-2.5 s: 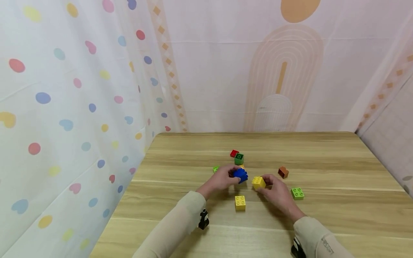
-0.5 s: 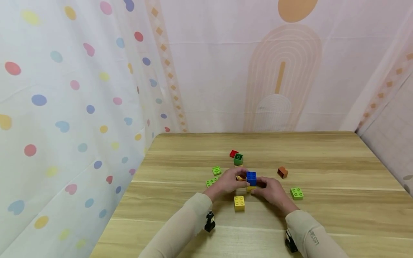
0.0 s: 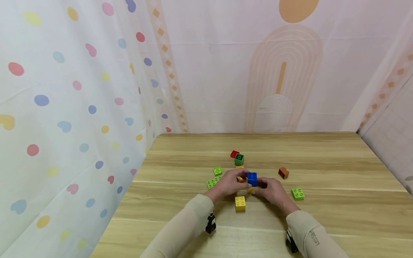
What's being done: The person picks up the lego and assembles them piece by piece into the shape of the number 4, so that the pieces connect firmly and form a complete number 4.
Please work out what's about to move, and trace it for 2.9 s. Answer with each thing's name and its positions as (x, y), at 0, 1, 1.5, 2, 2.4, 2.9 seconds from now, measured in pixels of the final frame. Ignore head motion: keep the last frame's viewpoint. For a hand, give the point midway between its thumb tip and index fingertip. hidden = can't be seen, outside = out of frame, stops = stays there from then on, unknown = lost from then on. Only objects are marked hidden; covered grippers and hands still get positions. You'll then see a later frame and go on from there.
left hand: (241, 180) (242, 181) (242, 181) (241, 183) (241, 184) (225, 171)

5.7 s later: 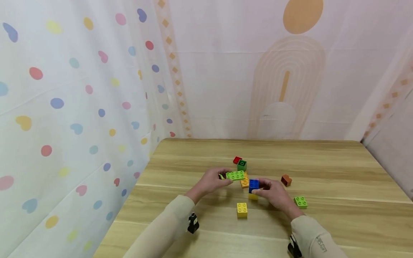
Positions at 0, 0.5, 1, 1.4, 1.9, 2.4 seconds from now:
long lime green plate: (236, 175) (245, 178) (249, 180) stops
left hand: (224, 176) (233, 178) (237, 180) (237, 181) stops

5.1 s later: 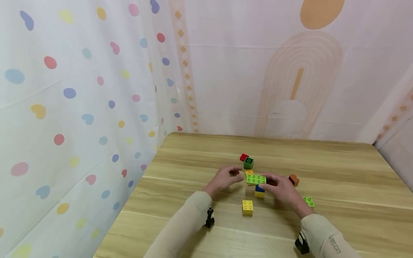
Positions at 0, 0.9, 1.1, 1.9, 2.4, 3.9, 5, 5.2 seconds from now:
long orange plate: (250, 173) (248, 174) (250, 174) (247, 179) (240, 180) (240, 178) (234, 175) (236, 177)
left hand: (233, 172) (236, 172) (235, 172) (234, 172) (227, 173) (225, 178) (221, 171) (221, 171)

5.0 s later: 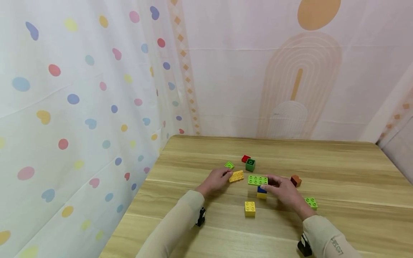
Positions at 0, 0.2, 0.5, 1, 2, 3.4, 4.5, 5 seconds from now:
long orange plate: (236, 176) (238, 179) (238, 179) (237, 174) (249, 177) stops
left hand: (224, 173) (223, 173) (227, 179) (227, 175) (239, 177) (240, 178) (241, 179) (221, 155)

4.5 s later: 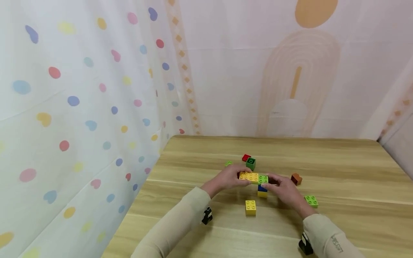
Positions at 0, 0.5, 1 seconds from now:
left hand: (241, 178) (220, 154) (218, 161)

